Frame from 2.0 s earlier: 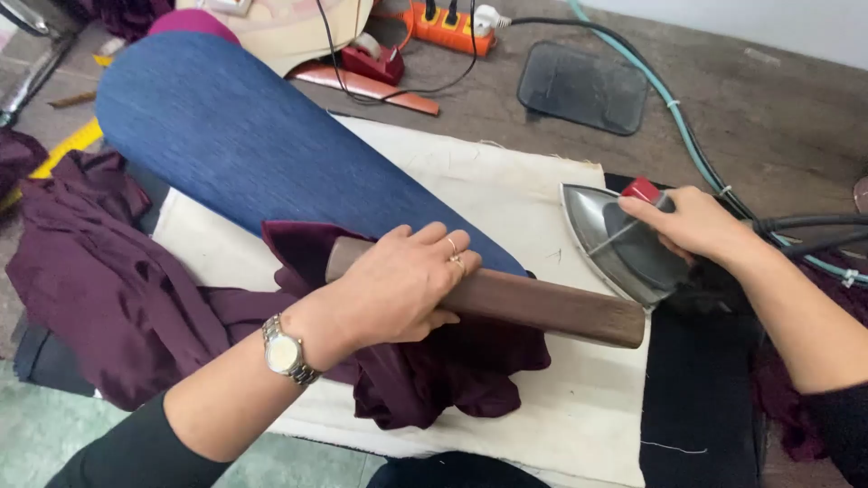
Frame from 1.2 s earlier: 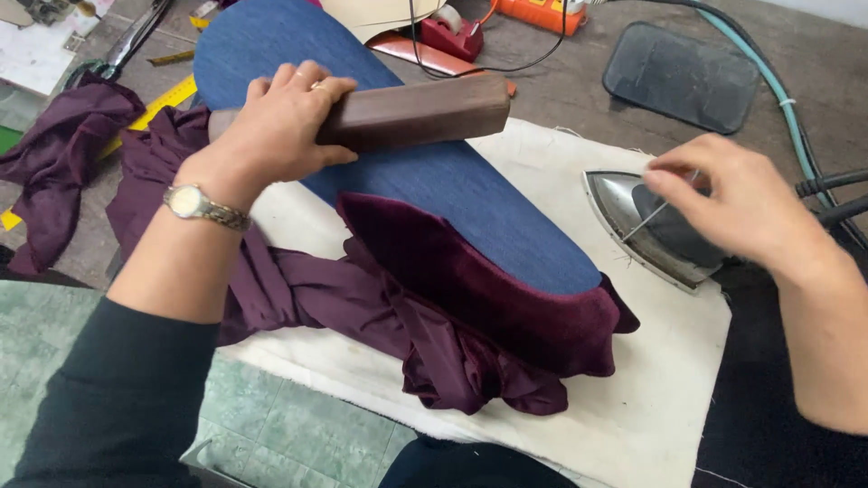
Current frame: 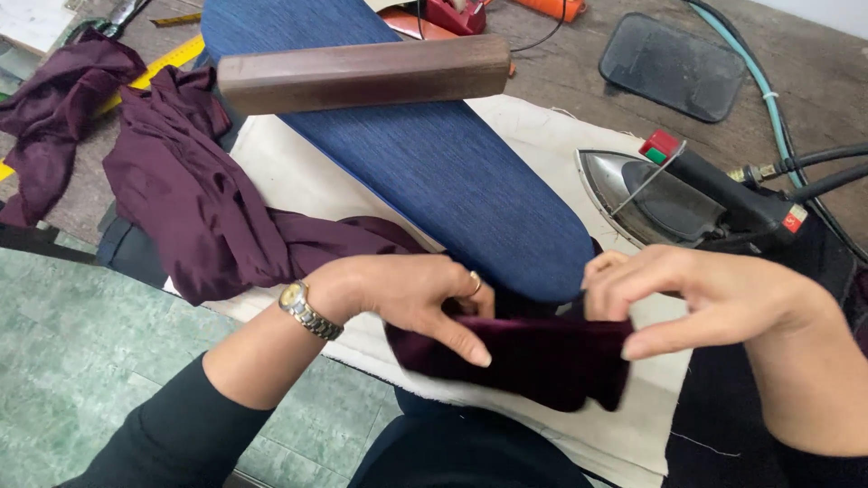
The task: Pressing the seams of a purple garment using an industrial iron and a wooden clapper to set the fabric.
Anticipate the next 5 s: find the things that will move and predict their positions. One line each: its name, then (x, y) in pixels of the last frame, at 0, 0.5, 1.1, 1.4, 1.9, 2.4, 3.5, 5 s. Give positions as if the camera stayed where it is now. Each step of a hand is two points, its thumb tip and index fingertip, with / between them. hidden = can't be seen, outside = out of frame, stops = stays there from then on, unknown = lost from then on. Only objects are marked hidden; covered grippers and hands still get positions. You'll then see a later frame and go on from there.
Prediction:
purple garment with velvet collar: (434, 350) (465, 339) (452, 295) (442, 279) (443, 273) (431, 261) (413, 234) (417, 236)
left hand: (482, 364)/(473, 339) (468, 323)/(442, 331) (481, 255)/(440, 222) (471, 217)/(469, 190) (464, 211)/(471, 182) (437, 208)/(435, 194) (489, 255)/(521, 224) (486, 285)/(531, 242)
right hand: (624, 355)/(633, 354) (610, 312)/(598, 303) (622, 262)/(630, 264) (604, 241)/(598, 241) (585, 224)/(578, 196) (484, 299)/(476, 241) (612, 218)/(599, 215) (580, 297)/(569, 229)

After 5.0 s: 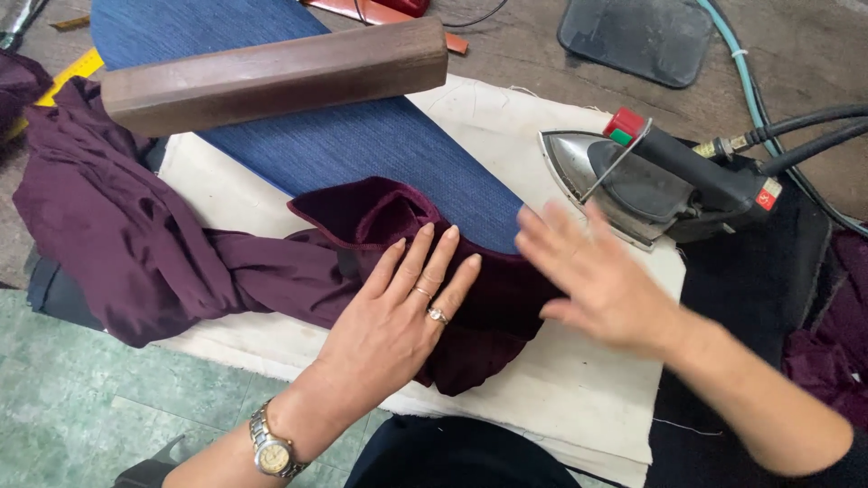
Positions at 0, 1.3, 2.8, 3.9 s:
purple garment with velvet collar: (346, 271) (357, 305) (316, 281) (315, 268)
left hand: (437, 309)/(479, 259) (441, 246)/(415, 206) (419, 245)/(413, 254) (412, 266)/(426, 256)
right hand: (540, 311)/(523, 238) (462, 314)/(447, 253) (456, 320)/(440, 255) (663, 165)/(671, 144)

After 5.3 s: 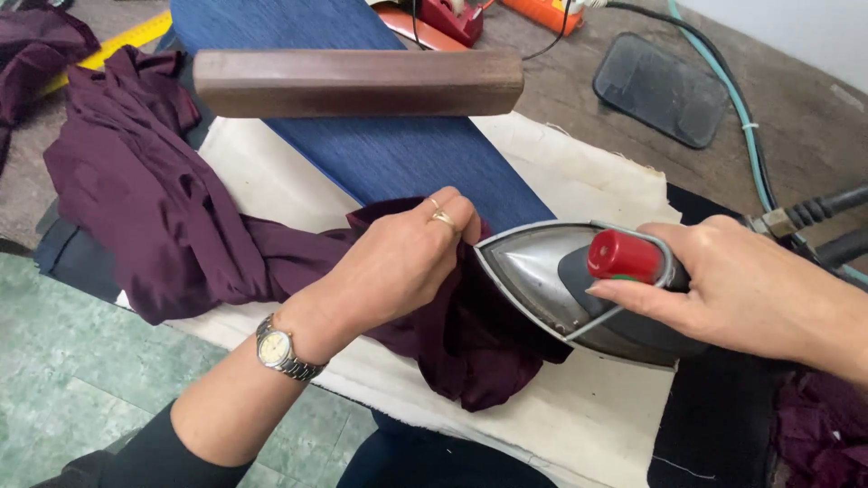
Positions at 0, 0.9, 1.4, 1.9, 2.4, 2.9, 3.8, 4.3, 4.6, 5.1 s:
wooden clapper block: (358, 84) (387, 103) (579, 273) (447, 104) (389, 76) (391, 93) stops
industrial steam iron: (610, 289) (658, 314) (784, 299) (695, 194) (690, 173) (698, 178) stops
purple garment with velvet collar: (414, 323) (432, 304) (432, 304) (432, 304) (432, 304) (433, 312) outside (516, 441) (521, 425) (498, 388)
left hand: (439, 240)/(463, 241) (411, 143)/(420, 69) (579, 309)/(639, 250) (476, 146)/(496, 72) (417, 106)/(439, 32) (481, 236)/(469, 219) (528, 412)/(442, 404) (475, 358)/(455, 349) (462, 354)/(443, 355) (485, 313)/(468, 279)
right hand: (598, 293)/(654, 301) (666, 321)/(681, 319) (783, 248)/(858, 312) (676, 134)/(708, 173) (698, 114)/(704, 142) (502, 239)/(491, 213) (652, 384)/(667, 390) (617, 336)/(607, 330) (615, 317)/(607, 310) (606, 330)/(603, 326)

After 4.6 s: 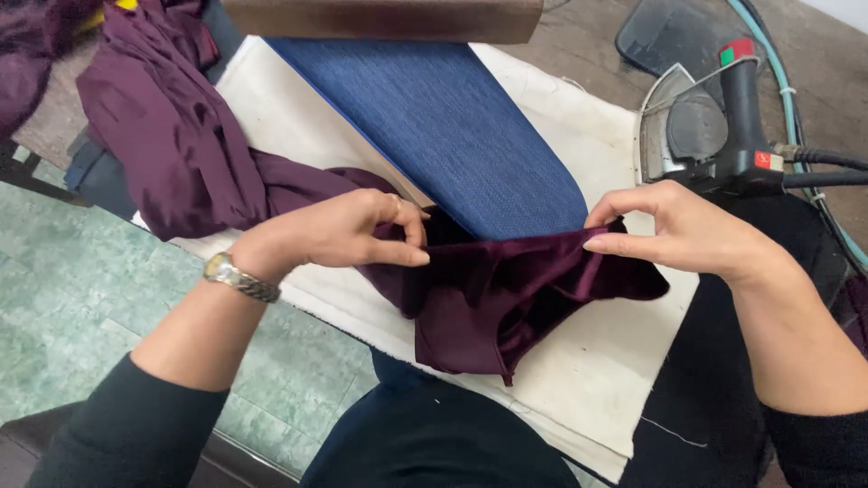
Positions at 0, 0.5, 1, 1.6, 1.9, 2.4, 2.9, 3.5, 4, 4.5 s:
purple garment with velvet collar: (454, 291) (428, 257) (426, 238) (430, 229) (420, 224) (417, 221) (402, 193) (402, 197) (392, 195) (394, 200)
left hand: (426, 261)/(411, 265) (449, 217)/(438, 188) (454, 177)/(420, 180) (435, 157)/(436, 143) (436, 156)/(441, 139) (433, 147)/(450, 131) (454, 182)/(465, 166) (457, 237)/(498, 195) (452, 236)/(490, 200) (435, 211)/(467, 182)
right hand: (592, 248)/(587, 244) (582, 261)/(582, 260) (589, 234)/(595, 226) (585, 206)/(583, 195) (561, 201)/(546, 144) (503, 281)/(486, 212) (504, 285)/(492, 225) (603, 267)/(586, 232) (509, 268)/(495, 203) (562, 239)/(544, 190)

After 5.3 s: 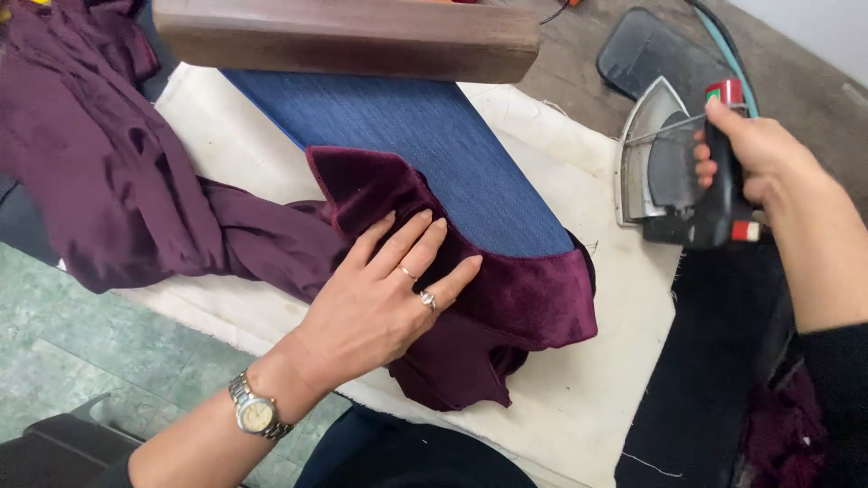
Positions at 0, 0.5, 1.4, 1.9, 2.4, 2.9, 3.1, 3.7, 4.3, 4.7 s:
wooden clapper block: (346, 38) (346, 38) (346, 38) (346, 38) (346, 38) (349, 34) (387, 70) (437, 129) (332, 40) (336, 43)
industrial steam iron: (685, 169) (685, 273) (595, 304) (680, 296) (691, 161) (692, 152) stops
purple garment with velvet collar: (373, 258) (387, 322) (368, 304) (374, 294) (394, 274) (375, 284) (375, 284) (375, 284) (375, 284) (396, 302)
left hand: (443, 294)/(479, 261) (401, 268)/(425, 237) (380, 175)/(403, 182) (391, 171)/(413, 176) (425, 175)/(430, 180) (383, 78)/outside (418, 129)/(416, 34) (464, 183)/(486, 92) (433, 125)/(439, 67) (447, 260)/(441, 237)
right hand: (705, 98)/(702, 135) (735, 247)/(723, 247) (599, 303)/(641, 314) (715, 259)/(743, 301) (697, 97)/(711, 131) (738, 98)/(749, 92) (776, 149)/(774, 140) (727, 170)/(714, 166) (613, 205)/(590, 206) (488, 274)/(472, 234)

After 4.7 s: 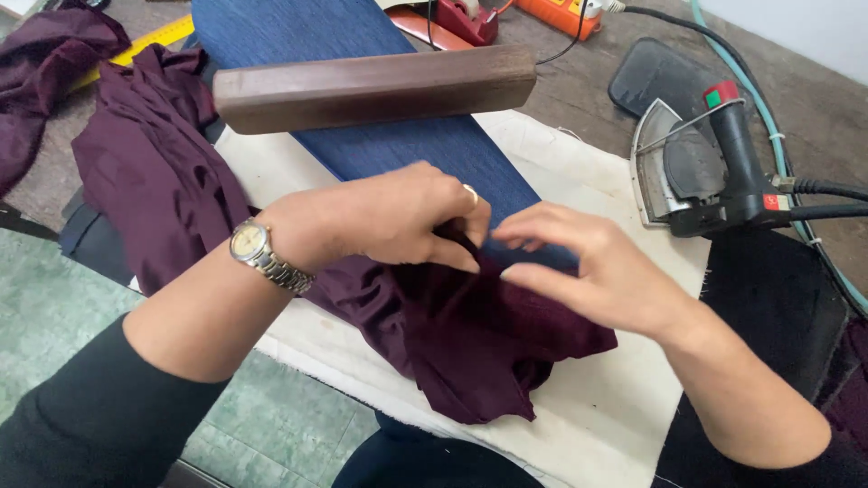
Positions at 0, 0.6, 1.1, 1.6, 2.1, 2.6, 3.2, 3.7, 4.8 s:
purple garment with velvet collar: (427, 305) (465, 371) (452, 366) (434, 325) (426, 297) (427, 293) (415, 285) (418, 290) (409, 269)
left hand: (471, 268)/(466, 248) (489, 348)/(422, 361) (471, 310)/(392, 325) (440, 269)/(375, 254) (450, 224)/(440, 203) (458, 217)/(446, 194) (457, 217)/(452, 206) (459, 218)/(465, 180) (490, 322)/(530, 265)
right hand: (507, 278)/(493, 243) (637, 372)/(648, 367) (602, 337)/(609, 344) (587, 276)/(611, 289) (561, 258)/(594, 265) (547, 316)/(538, 247) (469, 344)/(459, 276) (464, 362)/(455, 295) (724, 199)/(738, 160)

